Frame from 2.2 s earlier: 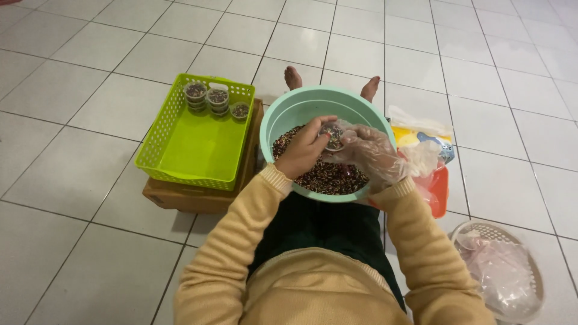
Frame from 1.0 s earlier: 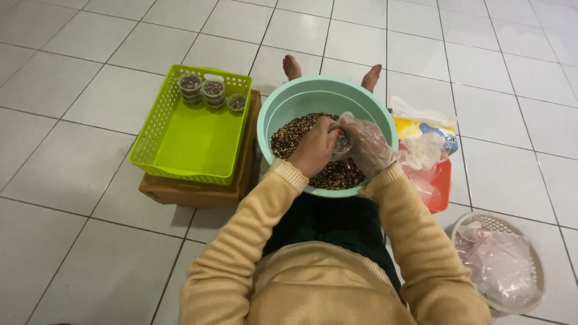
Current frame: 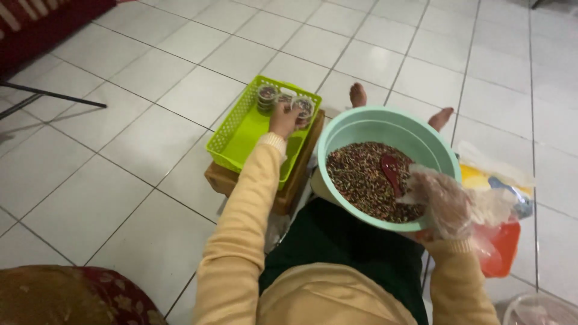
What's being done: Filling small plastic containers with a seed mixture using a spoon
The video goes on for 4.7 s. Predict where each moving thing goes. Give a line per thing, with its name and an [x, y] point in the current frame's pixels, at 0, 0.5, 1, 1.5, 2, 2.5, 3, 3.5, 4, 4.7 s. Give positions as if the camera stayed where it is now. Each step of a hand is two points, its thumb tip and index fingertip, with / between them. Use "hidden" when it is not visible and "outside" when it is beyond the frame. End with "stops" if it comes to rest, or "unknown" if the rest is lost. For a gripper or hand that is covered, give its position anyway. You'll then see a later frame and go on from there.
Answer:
small clear lidded plastic cup: [303, 108] [301, 121] [302, 117] [307, 116] [315, 112] stops
crumpled white tissue: [492, 206] [492, 206] [492, 206] [492, 206] [492, 206] [492, 206] [496, 205] [500, 193] [557, 245] [560, 251]
left hand: [300, 105]/[295, 106] [299, 123]/[285, 117] [299, 118]/[287, 115] [304, 122]/[295, 126] [337, 140]/[335, 131] [434, 213]/[434, 206] [478, 220]/[481, 206] [474, 214]/[478, 204] [473, 232]/[476, 225] [496, 223]/[484, 218]
right hand: [406, 234]/[420, 171] [428, 187]/[416, 178] [430, 186]/[414, 180] [413, 220]/[431, 176] outside [508, 211]/[544, 205] [487, 208]/[508, 204] [493, 197]/[501, 204] outside [570, 258]/outside

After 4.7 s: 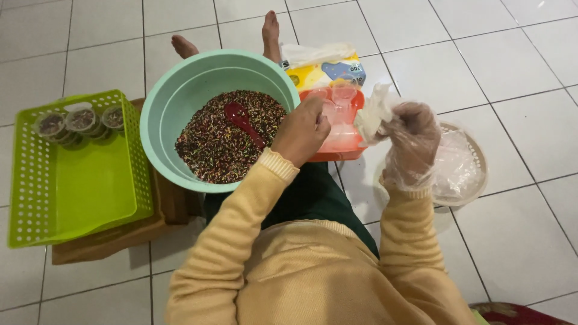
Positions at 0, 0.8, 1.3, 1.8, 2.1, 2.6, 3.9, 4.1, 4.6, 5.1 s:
small clear lidded plastic cup: [323, 110] [280, 132] [254, 167] [240, 178] [243, 179] [251, 178] [237, 179] [207, 173] [198, 229] [216, 208]
crumpled white tissue: [374, 113] [301, 121] [236, 171] [215, 184] [225, 172] [222, 184] [311, 123] [313, 125] [295, 148] [295, 148]
left hand: [328, 118]/[319, 119] [278, 116]/[275, 124] [235, 152]/[260, 138] [216, 157]/[244, 157] [217, 162]/[249, 170] [237, 156]/[254, 158] [214, 157]/[243, 139] [176, 155]/[205, 134] [177, 219]/[199, 203] [202, 193]/[214, 185]
right hand: [380, 116]/[396, 109] [294, 155]/[291, 144] [259, 190]/[253, 176] [241, 191]/[243, 189] [251, 180]/[244, 178] [243, 189]/[247, 192] [338, 99]/[342, 95] [340, 104]/[344, 90] [307, 197]/[300, 194] [333, 157]/[330, 153]

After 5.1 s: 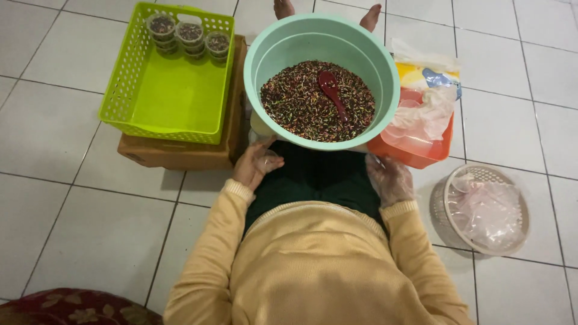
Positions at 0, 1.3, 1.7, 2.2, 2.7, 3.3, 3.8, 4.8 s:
small clear lidded plastic cup: [266, 162] [266, 155] [266, 158] [264, 161] [265, 184] [241, 201] [273, 141] [294, 100]
dark red plastic spoon: [330, 88] [330, 88] [330, 88] [330, 88] [330, 88] [330, 88] [330, 88] [327, 106]
mint green basin of seed mixture: [322, 81] [322, 81] [322, 81] [318, 91] [317, 111] stops
left hand: [259, 142]/[272, 141] [261, 137]/[267, 142] [264, 140]/[268, 144] [262, 145]/[265, 150] [259, 165]/[268, 170] [244, 181]/[260, 184] [262, 111]/[285, 108] [288, 66]/[298, 69]
right hand: [385, 161]/[383, 155] [381, 163]/[365, 158] [362, 151]/[365, 140] [366, 148]/[361, 137] [367, 168]/[367, 152] [372, 168]/[360, 179] [367, 161]/[369, 160] [347, 113]/[357, 116]

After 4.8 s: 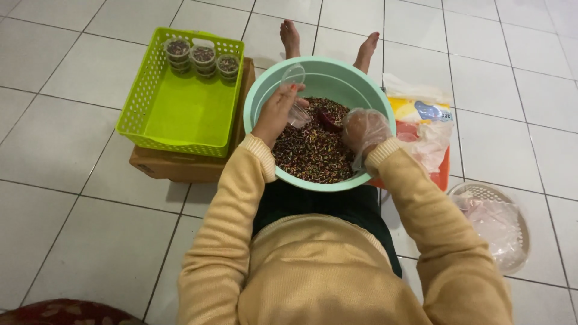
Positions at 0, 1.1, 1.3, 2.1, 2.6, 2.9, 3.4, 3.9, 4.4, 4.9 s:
dark red plastic spoon: [329, 121] [332, 112] [333, 112] [317, 96] [328, 114] [327, 105] [321, 97] [327, 114] [313, 100] [328, 117]
left hand: [293, 84]/[302, 87] [296, 84]/[301, 93] [296, 86]/[306, 96] [289, 94]/[295, 88] [289, 93]/[294, 86] [290, 93]/[293, 88] [291, 94]/[298, 91] stops
right hand: [348, 129]/[357, 132] [340, 116]/[341, 112] [344, 113]/[343, 109] [341, 88]/[334, 69] [344, 118]/[341, 112] [343, 108]/[342, 101] [345, 86]/[362, 41] [341, 115]/[340, 109] [333, 103]/[341, 75] [346, 115]/[340, 115]

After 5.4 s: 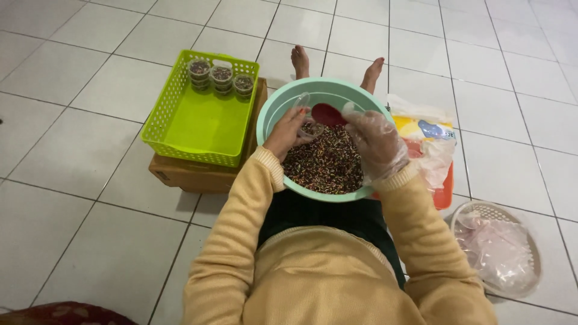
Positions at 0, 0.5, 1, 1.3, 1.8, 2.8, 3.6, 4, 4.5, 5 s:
dark red plastic spoon: [329, 115] [341, 134] [329, 115] [332, 132] [338, 120] [357, 129] [347, 135] [347, 126] [346, 134] [344, 123]
right hand: [344, 108]/[340, 107] [348, 133]/[347, 128] [341, 108]/[337, 110] [345, 116]/[373, 64] [353, 122]/[352, 118] [370, 132]/[373, 127] [355, 138]/[356, 133] [360, 126]/[360, 123] [342, 116]/[342, 104] [360, 123]/[358, 119]

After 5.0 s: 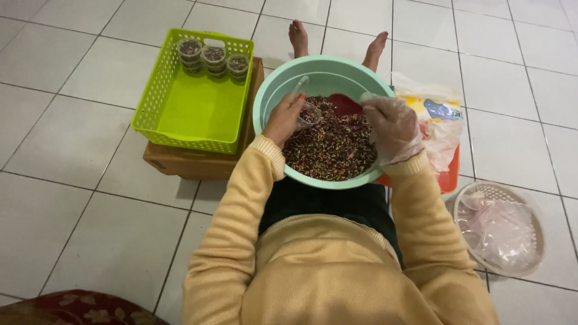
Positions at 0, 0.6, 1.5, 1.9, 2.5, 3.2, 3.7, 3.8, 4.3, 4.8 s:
dark red plastic spoon: [345, 105] [341, 117] [333, 100] [341, 110] [340, 110] [341, 120] [325, 107] [329, 104] [342, 118] [333, 104]
right hand: [362, 105]/[360, 100] [351, 115]/[352, 111] [355, 103]/[346, 100] [352, 114]/[348, 109] [354, 110]/[353, 106] [350, 114]/[356, 106] [343, 98]/[330, 102] [342, 105]/[333, 104] [346, 115]/[348, 111] [348, 94]/[341, 92]

